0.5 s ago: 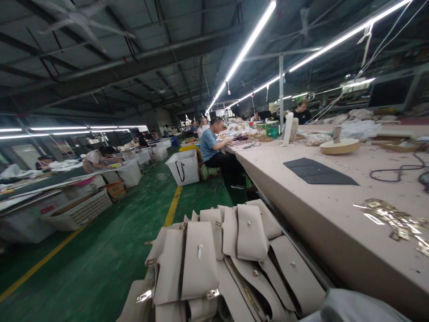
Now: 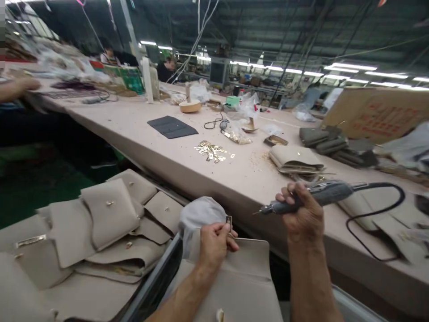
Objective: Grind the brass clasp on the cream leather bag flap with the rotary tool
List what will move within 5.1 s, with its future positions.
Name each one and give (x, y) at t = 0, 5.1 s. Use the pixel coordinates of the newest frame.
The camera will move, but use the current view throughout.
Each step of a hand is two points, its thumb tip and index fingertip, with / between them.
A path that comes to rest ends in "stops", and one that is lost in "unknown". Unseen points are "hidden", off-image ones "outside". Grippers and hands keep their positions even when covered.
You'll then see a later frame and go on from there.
grey corded rotary tool: (310, 198) (301, 176)
right hand: (301, 184)/(303, 188) (300, 166)/(304, 171)

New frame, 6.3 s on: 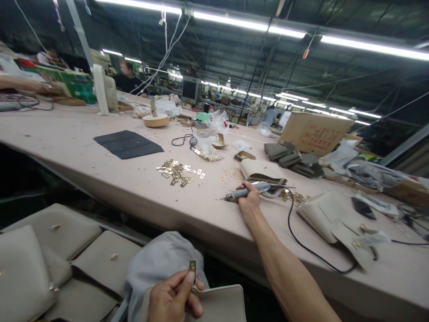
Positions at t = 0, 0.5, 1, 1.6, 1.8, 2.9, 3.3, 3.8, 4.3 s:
grey corded rotary tool: (248, 191) (248, 191) (247, 191) (249, 192) (249, 192) (257, 226) (243, 242) (234, 248) (226, 253)
cream leather bag with brass clasp: (216, 307) (217, 307) (219, 311) (219, 313) (219, 314) outside outside outside outside
left hand: (198, 268)/(201, 282) (197, 269)/(201, 282) (199, 270)/(203, 285) (199, 270)/(202, 287) (199, 271)/(201, 287) (200, 270)/(205, 287) (199, 272)/(203, 291) stops
right hand: (244, 183)/(248, 184) (243, 183)/(248, 185) (243, 183)/(248, 184) (246, 183)/(250, 185) (246, 183)/(250, 185) (242, 215)/(248, 215) (219, 233)/(223, 236) (207, 241)/(214, 242) (196, 250)/(201, 250)

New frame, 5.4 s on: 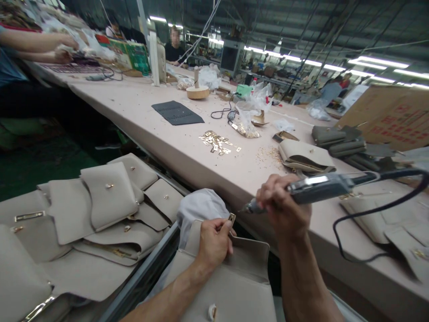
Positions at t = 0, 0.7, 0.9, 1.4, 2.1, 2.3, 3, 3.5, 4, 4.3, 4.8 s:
grey corded rotary tool: (303, 192) (286, 163) (285, 164) (282, 166) (287, 167) (287, 167) (287, 168) stops
cream leather bag with brass clasp: (227, 285) (236, 258) (241, 250) (243, 242) (244, 247) (243, 248) stops
left hand: (233, 220)/(235, 235) (235, 219)/(234, 224) (235, 218)/(234, 223) stops
right hand: (273, 190)/(276, 194) (285, 153)/(289, 155) unknown

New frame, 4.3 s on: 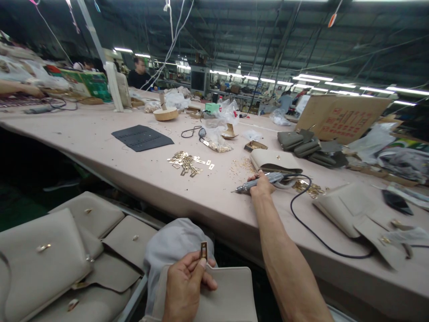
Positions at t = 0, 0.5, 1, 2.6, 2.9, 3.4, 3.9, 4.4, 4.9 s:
grey corded rotary tool: (259, 182) (259, 182) (261, 183) hidden (237, 224) (235, 223) (236, 223) (237, 223) (237, 227)
cream leather bag with brass clasp: (221, 298) (221, 301) (220, 301) outside outside outside stops
left hand: (209, 254)/(210, 257) (208, 255)/(210, 257) (209, 256)/(209, 257) (206, 257)/(209, 254) (206, 259)/(210, 254) stops

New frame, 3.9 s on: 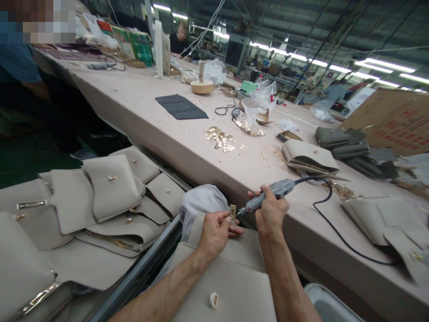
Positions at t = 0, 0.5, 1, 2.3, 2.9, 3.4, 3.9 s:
grey corded rotary tool: (268, 196) (270, 195) (274, 197) (275, 199) (266, 200) (255, 204) (260, 201)
cream leather bag with brass clasp: (223, 278) (223, 279) (223, 280) (224, 280) (223, 282) (223, 287) (224, 289)
left hand: (237, 214)/(239, 219) (234, 218)/(239, 219) (235, 217)/(238, 219) (234, 218)/(239, 223) (234, 220)/(237, 225) stops
right hand: (263, 183)/(268, 188) (264, 181)/(270, 188) (268, 183)/(274, 188) (261, 187)/(268, 185) (244, 189)/(250, 192) (231, 202)/(236, 199) (237, 199)/(244, 195)

